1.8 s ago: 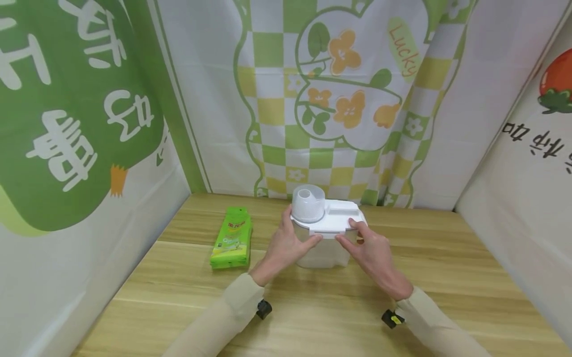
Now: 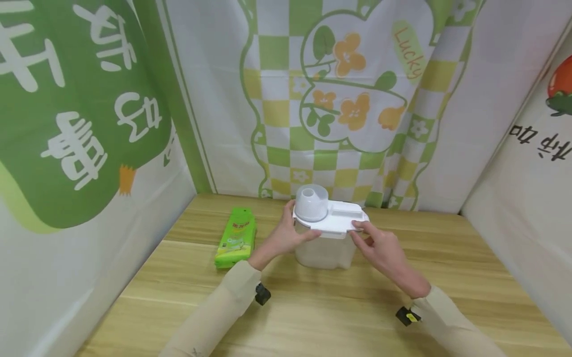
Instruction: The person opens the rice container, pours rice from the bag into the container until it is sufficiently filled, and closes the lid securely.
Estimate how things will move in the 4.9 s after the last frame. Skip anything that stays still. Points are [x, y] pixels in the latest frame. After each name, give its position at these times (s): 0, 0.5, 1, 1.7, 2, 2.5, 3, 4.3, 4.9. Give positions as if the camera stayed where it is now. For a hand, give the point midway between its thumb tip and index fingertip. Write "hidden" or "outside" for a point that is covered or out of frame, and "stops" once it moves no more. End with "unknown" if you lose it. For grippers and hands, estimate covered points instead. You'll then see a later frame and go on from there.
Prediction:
left hand: [301, 214] [300, 215] [301, 218] [303, 214] [299, 210] [295, 206] [295, 203] [325, 234] [325, 236]
right hand: [342, 230] [355, 222] [353, 209] [355, 212] [357, 217] [351, 222] [342, 230] [339, 237] [338, 239]

